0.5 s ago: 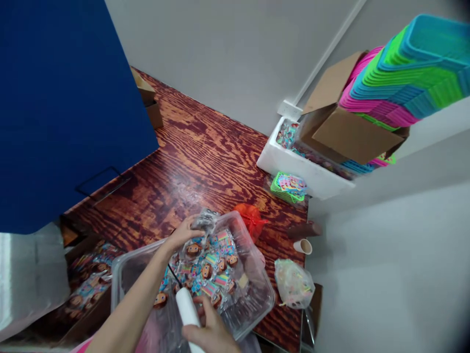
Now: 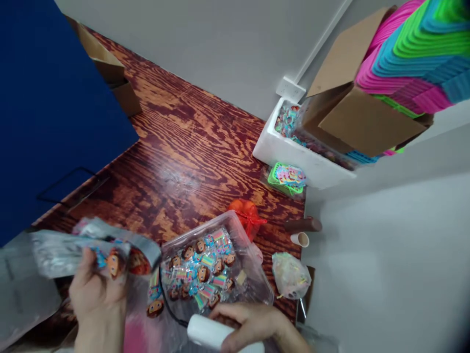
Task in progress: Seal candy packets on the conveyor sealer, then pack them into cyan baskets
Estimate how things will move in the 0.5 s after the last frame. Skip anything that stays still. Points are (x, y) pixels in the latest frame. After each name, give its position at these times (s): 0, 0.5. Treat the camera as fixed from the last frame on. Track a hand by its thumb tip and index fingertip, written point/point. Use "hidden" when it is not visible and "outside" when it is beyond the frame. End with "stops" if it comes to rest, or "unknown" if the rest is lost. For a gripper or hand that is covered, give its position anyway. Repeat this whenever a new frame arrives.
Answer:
bunch of clear printed doll packets: (95, 253) (157, 323)
white power bank with black cable: (220, 335) (215, 289)
left hand: (93, 254)/(94, 247) (165, 309)/(170, 297)
right hand: outside/(206, 329) (214, 277)/(204, 273)

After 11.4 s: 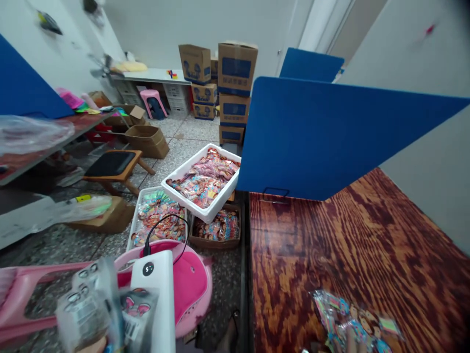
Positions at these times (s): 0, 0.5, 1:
white power bank with black cable: hidden (83, 333) (110, 327)
right hand: (323, 330)/(324, 317) outside/(97, 337) outside/(119, 339)

